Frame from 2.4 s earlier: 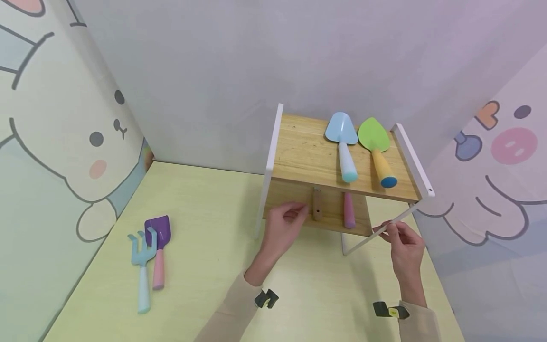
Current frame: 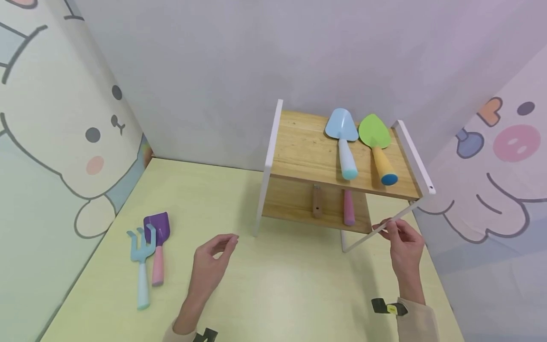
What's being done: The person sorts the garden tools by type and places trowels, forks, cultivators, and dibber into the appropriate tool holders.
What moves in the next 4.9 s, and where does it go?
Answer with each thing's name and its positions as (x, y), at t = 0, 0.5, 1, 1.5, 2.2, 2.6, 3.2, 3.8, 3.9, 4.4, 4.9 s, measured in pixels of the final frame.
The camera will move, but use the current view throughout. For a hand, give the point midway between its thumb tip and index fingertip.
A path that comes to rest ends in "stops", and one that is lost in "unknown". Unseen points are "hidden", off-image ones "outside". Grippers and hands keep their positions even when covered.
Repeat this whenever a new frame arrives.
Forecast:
purple shovel with pink handle: (159, 246) (159, 246) (159, 246) (159, 246) (159, 246) (157, 247) (160, 246) (164, 245) (167, 245) (174, 244) (182, 243)
left hand: (235, 242) (214, 247) (198, 251) (185, 253) (158, 259) (153, 263) (155, 267) (162, 262) (165, 263) (171, 262) (176, 259)

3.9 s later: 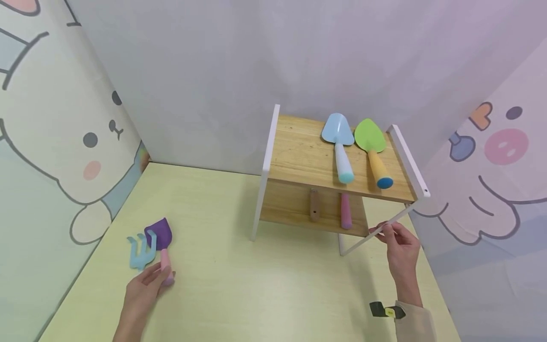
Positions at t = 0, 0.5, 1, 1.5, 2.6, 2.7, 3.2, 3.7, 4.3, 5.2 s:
purple shovel with pink handle: (164, 250) (172, 249) (179, 247) (190, 245) (201, 233) (203, 231) (210, 224) (218, 218) (247, 208) (287, 180)
left hand: (161, 268) (167, 267) (173, 264) (183, 266) (194, 262) (195, 261) (202, 256) (207, 255) (235, 250) (280, 218)

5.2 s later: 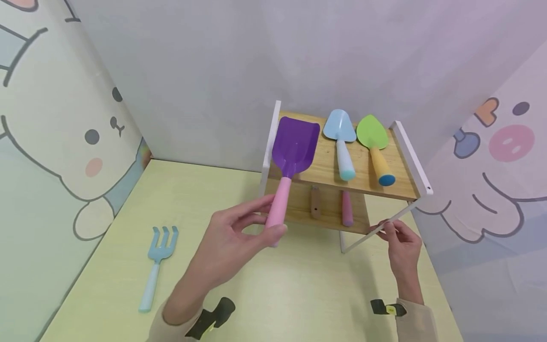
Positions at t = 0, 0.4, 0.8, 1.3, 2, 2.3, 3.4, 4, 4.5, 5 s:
purple shovel with pink handle: (286, 178) (293, 172) (296, 162) (301, 154) (305, 143) stops
left hand: (280, 216) (293, 202) (300, 185) (311, 172) (312, 159) (313, 162) (302, 173) (285, 196) (268, 207) (250, 213)

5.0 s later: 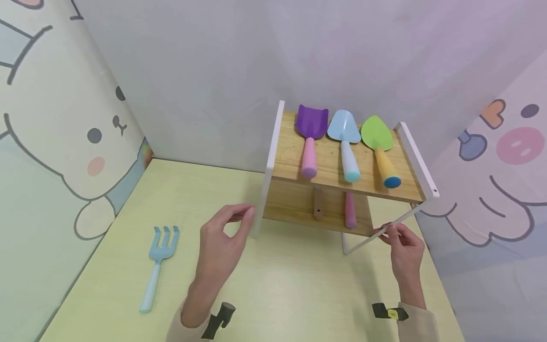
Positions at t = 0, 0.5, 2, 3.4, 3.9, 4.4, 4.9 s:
left hand: (252, 214) (239, 222) (191, 246) (148, 273) (143, 285) (145, 288) (153, 286)

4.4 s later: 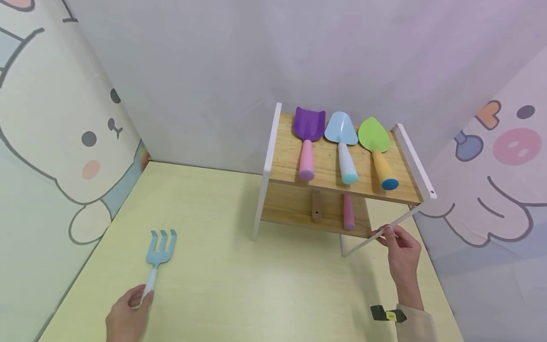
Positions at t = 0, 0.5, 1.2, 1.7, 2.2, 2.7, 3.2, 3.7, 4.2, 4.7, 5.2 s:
light blue garden fork: (155, 268) (158, 267) (165, 264) (173, 257) (181, 253) (191, 252) (205, 254) (217, 257) (237, 257) (259, 251) (271, 237)
left hand: (142, 293) (150, 290) (158, 287) (165, 281) (173, 279) (183, 278) (195, 281) (207, 284) (226, 284) (247, 278) (263, 265)

